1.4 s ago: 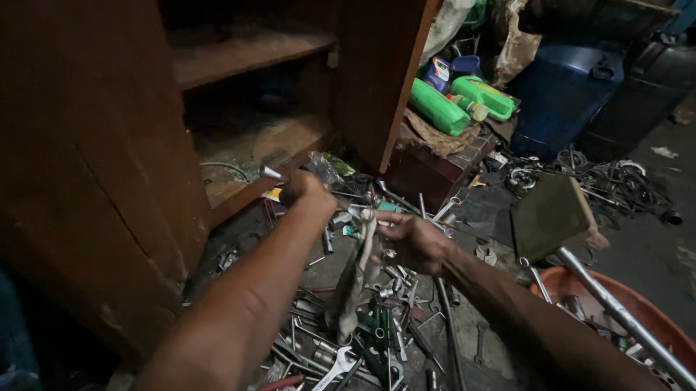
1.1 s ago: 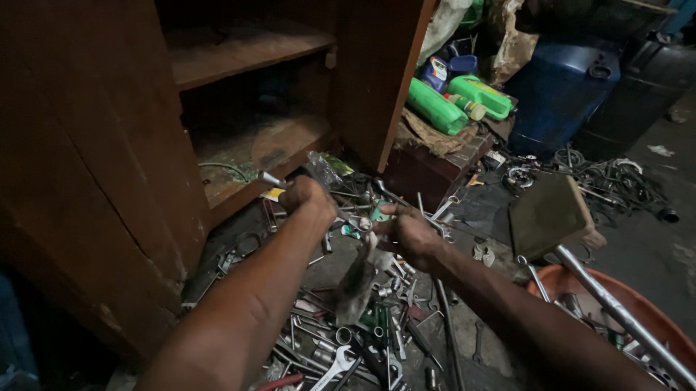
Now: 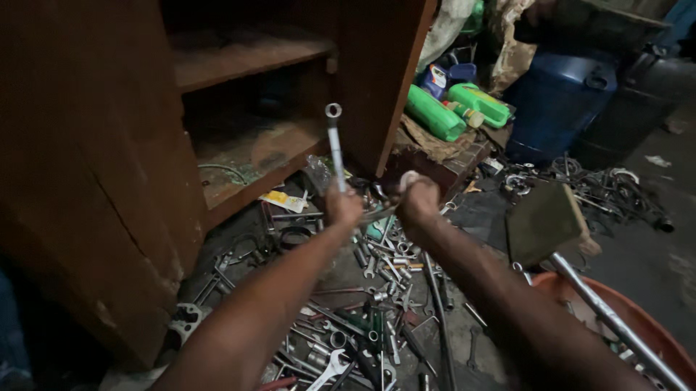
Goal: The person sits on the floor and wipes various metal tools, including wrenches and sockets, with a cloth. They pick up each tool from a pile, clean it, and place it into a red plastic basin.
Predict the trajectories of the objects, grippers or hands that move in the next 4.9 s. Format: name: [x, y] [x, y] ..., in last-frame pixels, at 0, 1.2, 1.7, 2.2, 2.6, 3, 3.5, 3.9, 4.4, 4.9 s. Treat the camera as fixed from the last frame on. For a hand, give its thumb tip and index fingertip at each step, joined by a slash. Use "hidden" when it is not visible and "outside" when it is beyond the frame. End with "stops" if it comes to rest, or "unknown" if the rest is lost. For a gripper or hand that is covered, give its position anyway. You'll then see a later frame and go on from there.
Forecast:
dirty white cloth: [386, 204] [430, 242] [474, 300] [447, 305] [534, 343] [477, 306] [463, 254] [415, 226] [414, 230] [433, 221]
silver socket-end wrench: [337, 157] [289, 168] [359, 192] [498, 239] hidden hidden hidden hidden hidden hidden
left hand: [342, 183]/[345, 188] [310, 206]/[303, 186] [352, 219]/[353, 219] [400, 220]/[399, 210] [317, 227]/[312, 220] [343, 247]/[345, 242] [346, 249]/[345, 245] [367, 240]/[367, 233] [361, 228]/[354, 228] [361, 225]/[359, 225]
right hand: [409, 173]/[402, 181] [522, 197]/[512, 199] [448, 231]/[453, 240] [480, 241]/[476, 249] [580, 275]/[562, 275] [477, 283]/[481, 267] [469, 244]/[485, 239] [443, 221]/[447, 215] [414, 227]/[426, 218] [432, 209]/[444, 214]

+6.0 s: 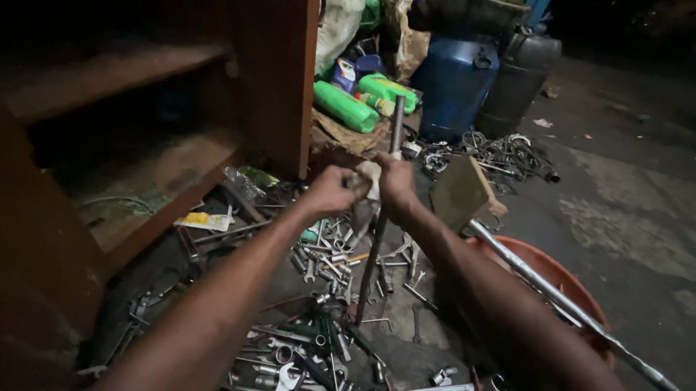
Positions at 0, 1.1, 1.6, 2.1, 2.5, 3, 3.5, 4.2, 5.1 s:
dirty white cloth: [367, 190] [363, 219] [341, 232] [417, 262] [398, 203] [333, 253] [441, 221] [359, 248] [516, 262]
long bent metal rod: [382, 217] [354, 203] [286, 187] [261, 192] [251, 211] [294, 241] [259, 236] [289, 233] [379, 236]
left hand: [368, 185]/[363, 188] [363, 200]/[359, 212] [274, 166]/[283, 172] [201, 152]/[220, 162] [269, 187]/[261, 196] [311, 267]/[314, 249] [283, 249]/[290, 241] [301, 248]/[308, 239] [446, 246]/[438, 238]
right hand: [374, 156]/[366, 164] [348, 223]/[354, 218] [333, 236]/[345, 235] [417, 263]/[417, 259] [399, 205]/[397, 191] [333, 262]/[330, 234] [423, 223]/[433, 210] [357, 252]/[349, 236] [501, 262]/[498, 252]

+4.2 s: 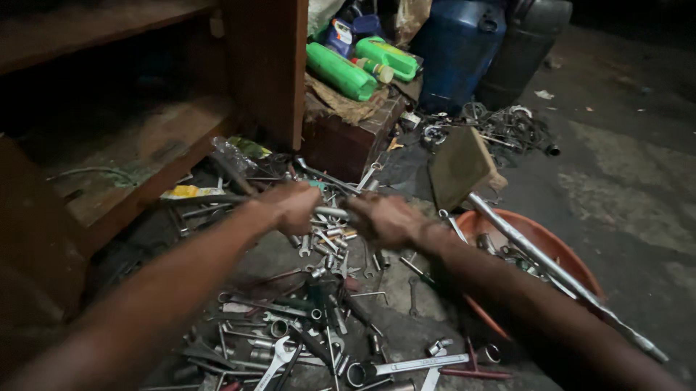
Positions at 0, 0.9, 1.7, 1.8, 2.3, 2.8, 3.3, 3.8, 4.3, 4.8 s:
dirty white cloth: [361, 220] [521, 237] [649, 330] [653, 330] [493, 235] [386, 237] [315, 251] [291, 254] [272, 245] [280, 280]
long bent metal rod: [288, 204] [381, 210] [508, 270] [504, 272] [480, 279] [490, 285] stops
chrome swivel socket: [439, 346] [439, 346] [439, 346] [439, 346] [439, 346] [439, 346] [439, 346] [423, 338] [394, 296] [348, 223]
left hand: [301, 221]/[308, 212] [451, 219]/[443, 211] [544, 284]/[571, 284] [539, 287]/[561, 289] [509, 299]/[510, 289] [384, 252]/[373, 227] [326, 222]/[334, 232] [300, 231]/[305, 239] [269, 215]/[282, 220] [290, 234]/[288, 233]
right hand: [359, 225]/[350, 208] [506, 237]/[503, 227] [651, 332]/[655, 320] [657, 329]/[663, 318] [491, 237]/[503, 227] [397, 243]/[394, 223] [418, 304]/[412, 289] [433, 340]/[413, 336] [400, 313]/[400, 305] [346, 240]/[340, 225]

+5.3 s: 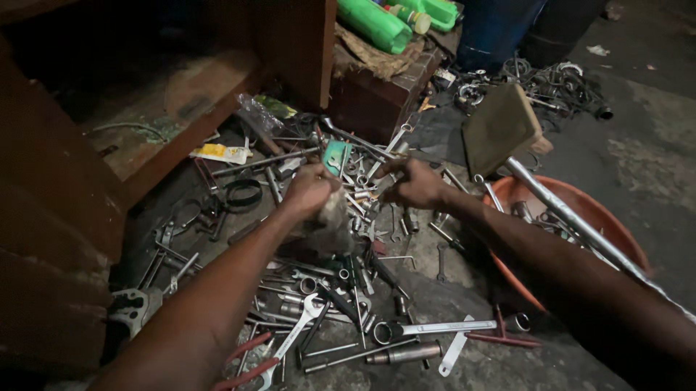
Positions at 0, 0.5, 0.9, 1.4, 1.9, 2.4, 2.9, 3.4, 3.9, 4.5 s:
dirty white cloth: [329, 220] [344, 231] [352, 194] [351, 215] [359, 207] [368, 179] [377, 190] [380, 202] [395, 213] [380, 223]
chrome swivel socket: [386, 179] [387, 163] [368, 177] [373, 198] [370, 187] [381, 168] [389, 174] [394, 179] [387, 182] [385, 180]
left hand: [338, 184]/[335, 186] [345, 179]/[366, 189] [339, 168]/[362, 169] [343, 179]/[361, 187] [347, 176]/[361, 178] [372, 162]/[388, 161] [364, 155]/[383, 157] [360, 175]/[382, 185] [389, 188]/[390, 186] [370, 183]/[389, 191]
right hand: [386, 196]/[379, 178] [394, 168]/[380, 157] [364, 199]/[356, 176] [371, 205]/[366, 196] [369, 179]/[365, 183] [384, 174]/[390, 162] [388, 186]/[385, 171] [408, 169]/[399, 173] [407, 171]/[403, 184] [389, 186]/[389, 177]

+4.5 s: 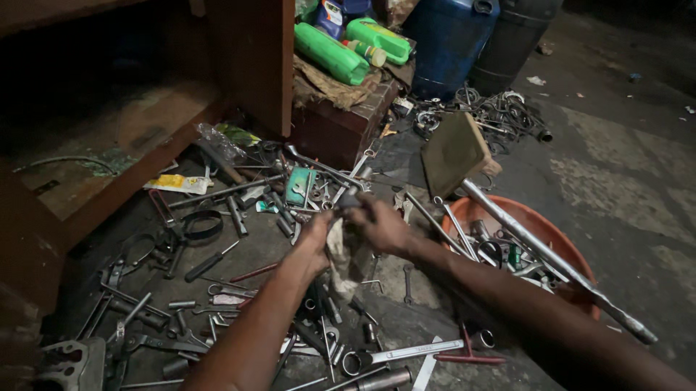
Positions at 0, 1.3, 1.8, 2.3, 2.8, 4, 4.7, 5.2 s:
dirty white cloth: [345, 250] [350, 236] [333, 234] [308, 228] [294, 219] [264, 247] [324, 239] [277, 209]
chrome swivel socket: [348, 206] [358, 225] [358, 216] [459, 196] hidden hidden hidden hidden
black-handled screwdriver: [360, 307] [360, 307] [360, 307] [360, 307] [360, 307] [339, 293] [316, 237] [290, 221]
left hand: [334, 209]/[353, 217] [326, 223]/[331, 215] [328, 222]/[326, 214] [287, 201]/[309, 195] [276, 194]/[313, 205] [250, 214]/[279, 215] [296, 210]/[308, 216] [262, 190]/[285, 190]
right hand: [351, 213]/[351, 204] [369, 219]/[359, 205] [350, 218]/[349, 217] [451, 208]/[452, 200] [435, 236]/[435, 230] [341, 292]/[347, 286] [323, 248]/[331, 247] [300, 213]/[303, 234]

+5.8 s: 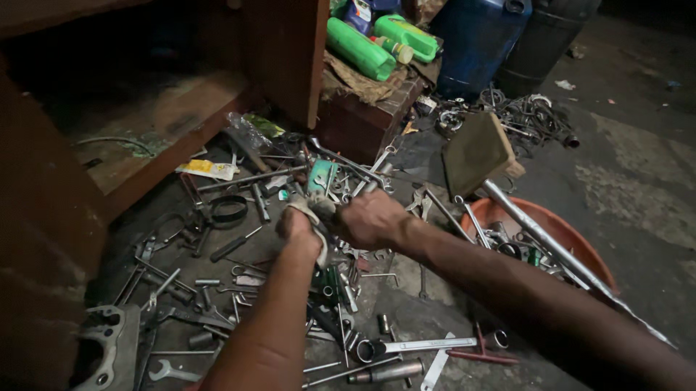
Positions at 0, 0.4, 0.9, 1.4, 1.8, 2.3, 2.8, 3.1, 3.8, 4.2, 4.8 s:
dirty white cloth: [315, 217] [313, 213] [311, 231] [341, 228] [351, 234] [340, 244] [358, 236] [321, 227] [294, 229] [295, 228] [303, 230]
black-handled screwdriver: [326, 220] [323, 223] [331, 202] [354, 208] [366, 211] [363, 216] [405, 192] [500, 178] hidden hidden hidden
left hand: [297, 194]/[310, 195] [291, 185]/[307, 187] [298, 189]/[317, 197] [339, 190]/[353, 203] [356, 201]/[367, 216] [348, 213]/[358, 218] [354, 214]/[365, 220] [301, 202]/[325, 205] [267, 208]/[294, 202] [270, 207]/[292, 203] [278, 209]/[303, 206]
right hand: [339, 228]/[353, 228] [336, 231]/[347, 241] [336, 216]/[351, 227] [355, 195]/[365, 204] [366, 190]/[365, 200] [373, 192]/[374, 200] [426, 174]/[425, 183] [505, 169]/[517, 172] [398, 233]/[397, 230] [373, 251]/[367, 246] [375, 234]/[378, 235]

